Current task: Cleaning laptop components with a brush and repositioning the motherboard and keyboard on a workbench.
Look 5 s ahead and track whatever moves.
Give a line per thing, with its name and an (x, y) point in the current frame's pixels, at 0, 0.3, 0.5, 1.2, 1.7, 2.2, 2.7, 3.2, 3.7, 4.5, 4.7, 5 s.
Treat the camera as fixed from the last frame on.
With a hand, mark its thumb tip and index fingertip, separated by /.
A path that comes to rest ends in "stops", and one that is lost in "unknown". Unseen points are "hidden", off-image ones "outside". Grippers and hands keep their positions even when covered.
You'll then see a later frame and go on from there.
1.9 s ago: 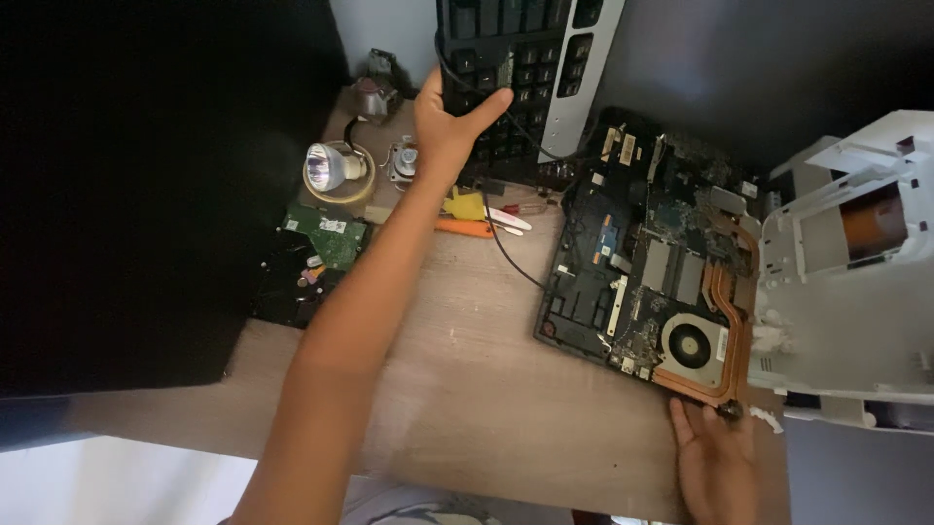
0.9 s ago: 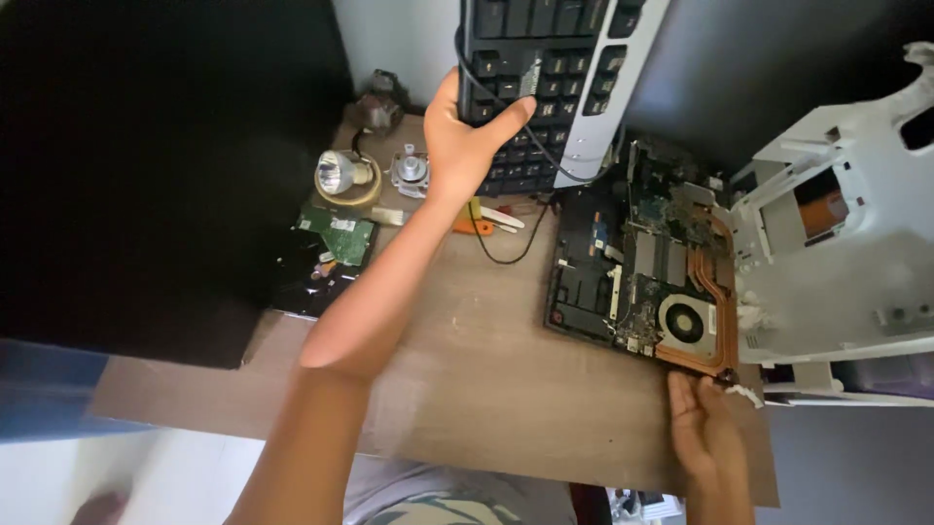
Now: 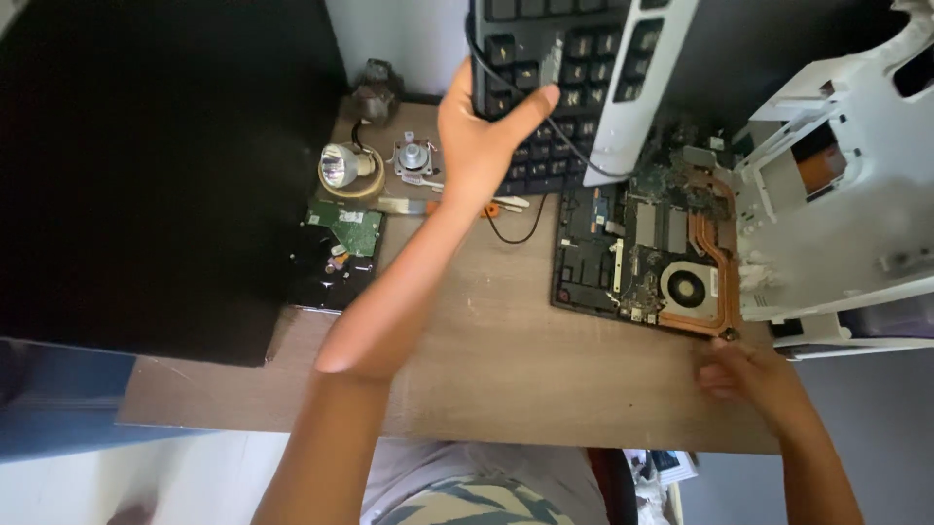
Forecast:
black and silver keyboard: (578, 22) (692, 57) (747, 129) (494, 406) (490, 387) (491, 391) (489, 396) (470, 398) (478, 396) (482, 405) (491, 397) (501, 380)
hard drive with green circuit board: (334, 257) (334, 257) (334, 257) (334, 257) (334, 257) (334, 257) (334, 257) (334, 257) (332, 252) (318, 305) (352, 284) (536, 204)
left hand: (552, 94)/(525, 73) (626, 171)/(595, 137) (658, 297)/(614, 245) (574, 522)/(598, 504) (583, 475)/(608, 496) (545, 495)/(574, 490) (534, 466)/(555, 493) (518, 468)/(535, 501) (524, 470)/(542, 493) (531, 471)/(555, 500) (528, 464)/(553, 498) (520, 443)/(563, 481)
right hand: (719, 339)/(704, 349) (771, 270)/(799, 222) (779, 253)/(795, 222) (574, 377)/(559, 347) (569, 358)/(561, 324) (588, 349)/(582, 319) (533, 324)/(529, 294) (352, 245)/(369, 201) (347, 240)/(369, 212) (344, 266)/(350, 230) (388, 260)/(385, 224) (584, 201)/(587, 175)

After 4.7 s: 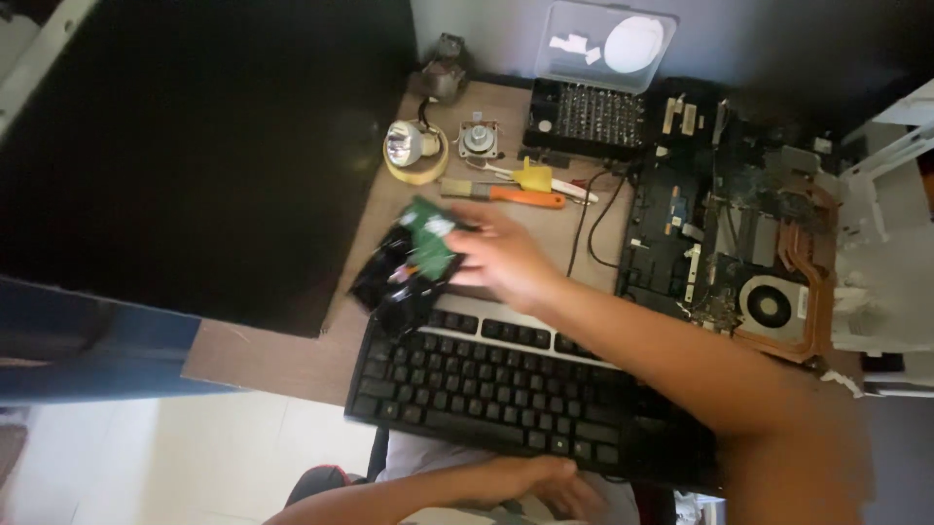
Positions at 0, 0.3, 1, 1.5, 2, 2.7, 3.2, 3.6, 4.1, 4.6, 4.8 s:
black and silver keyboard: (540, 395) (552, 379) (565, 367) (565, 367) (563, 354) (564, 298) (565, 297) (570, 335) stops
hard drive with green circuit board: (412, 267) (614, 200) (766, 167) (758, 171) stops
long red-handled screwdriver: (569, 182) (569, 182) (569, 182) (569, 182) (569, 182) (569, 182) (569, 182) (569, 182) (569, 182) (581, 197) (574, 203)
left hand: (571, 467)/(594, 506) (566, 445)/(608, 490) (574, 438)/(594, 470) (539, 393)/(552, 328) (543, 309)/(534, 268) (526, 262)/(501, 235) (523, 275)/(506, 221) (523, 275)/(504, 226) (529, 287)/(509, 232) (539, 304)/(524, 249) (538, 302)/(524, 249)
right hand: (450, 246)/(448, 209) (672, 200)/(673, 172) (820, 192)/(823, 181) (815, 216)/(825, 188) (759, 405)/(782, 373) (741, 300)/(752, 259) (733, 260)/(744, 242) (730, 215)/(727, 198) (581, 182)/(578, 170) (587, 206)/(607, 191) (590, 205)/(604, 200)

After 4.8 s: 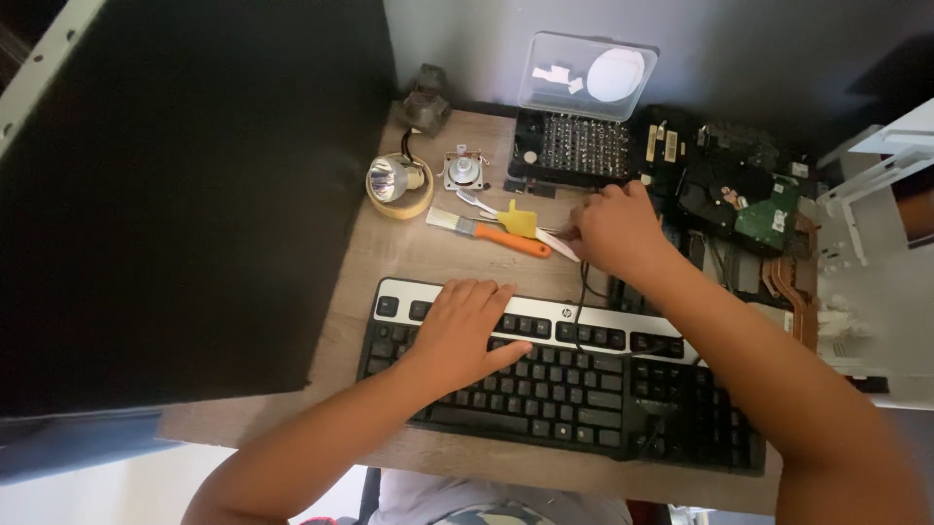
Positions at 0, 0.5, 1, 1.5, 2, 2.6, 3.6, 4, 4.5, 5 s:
long red-handled screwdriver: (559, 232) (533, 202) (621, 169) (922, 419) outside (768, 450) (831, 439) (809, 416) (805, 413) (794, 409)
white and pink toothbrush: (528, 229) (502, 245) (507, 275) stops
left hand: (528, 342)/(512, 286) (528, 344)/(513, 285) (527, 349)/(514, 290) (552, 362)/(561, 313) (657, 294)/(652, 302) (731, 387)/(748, 358) (705, 352)/(672, 302) (707, 353)/(661, 317) (706, 349)/(662, 317) (705, 355)/(663, 325)
right hand: (576, 235)/(589, 230) (565, 223)/(578, 213) (675, 201)/(665, 189) outside outside (721, 446)/(721, 453) (817, 430)/(809, 448) (792, 407)/(793, 437) (786, 398)/(792, 426) (767, 394)/(778, 423)

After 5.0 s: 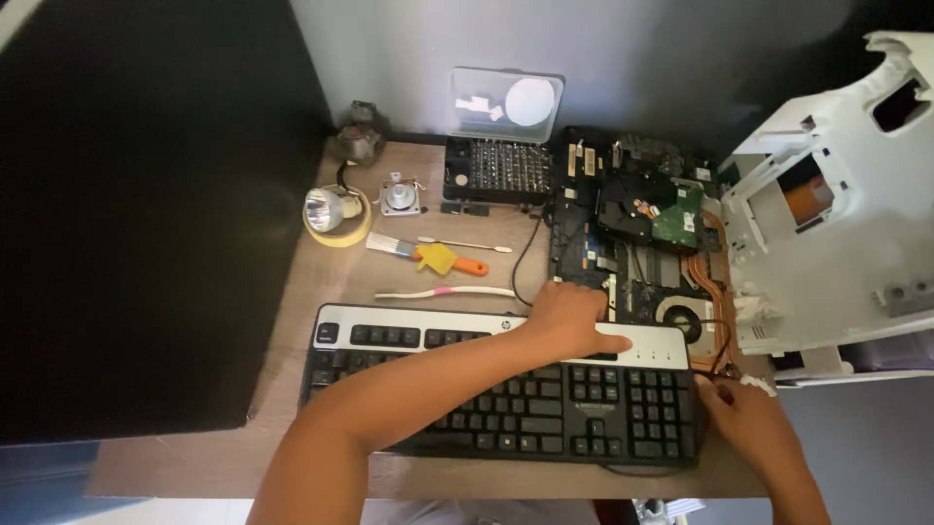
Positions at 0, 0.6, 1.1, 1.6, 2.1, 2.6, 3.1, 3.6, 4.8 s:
black and silver keyboard: (499, 385) (495, 383) (463, 353) (466, 345) (493, 405) (503, 389) (489, 383) stops
long red-handled screwdriver: (724, 392) (728, 387) (730, 352) (733, 311) (754, 256) (753, 255) (752, 254) (751, 254) (690, 305)
left hand: (631, 348)/(594, 326) (634, 332)/(592, 318) (616, 295)/(575, 296) (618, 264)/(578, 280) (638, 323)/(601, 336) (635, 329)/(599, 334) (597, 346)/(583, 332) (497, 473)/(510, 351) (572, 464)/(594, 369)
right hand: (699, 381)/(714, 407) (716, 336)/(709, 368) (664, 263)/(669, 281) (693, 303)/(722, 343) (767, 143)/(769, 152) (661, 142)/(690, 111) (702, 134)/(726, 124) (847, 325)/(818, 277) (758, 336)/(731, 321)

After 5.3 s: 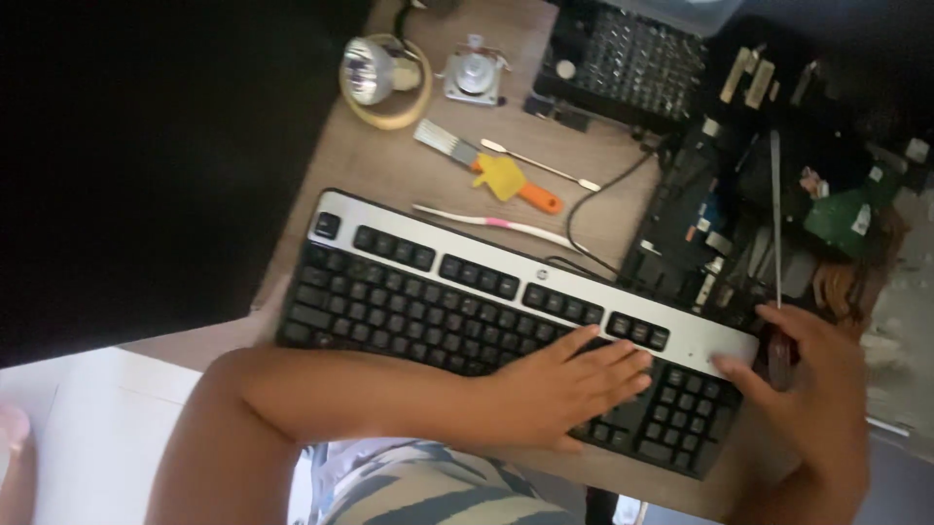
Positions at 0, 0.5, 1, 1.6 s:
long red-handled screwdriver: (778, 262) (726, 276) stops
orange-handled paintbrush: (489, 168) (489, 168) (672, 159) (794, 389)
left hand: (581, 455)/(647, 381) (427, 262)/(428, 227) (391, 235)/(395, 218) (388, 201)/(393, 184)
right hand: (715, 361)/(758, 308) (591, 241)/(595, 230) (692, 173)/(715, 148) (755, 359)/(735, 352)

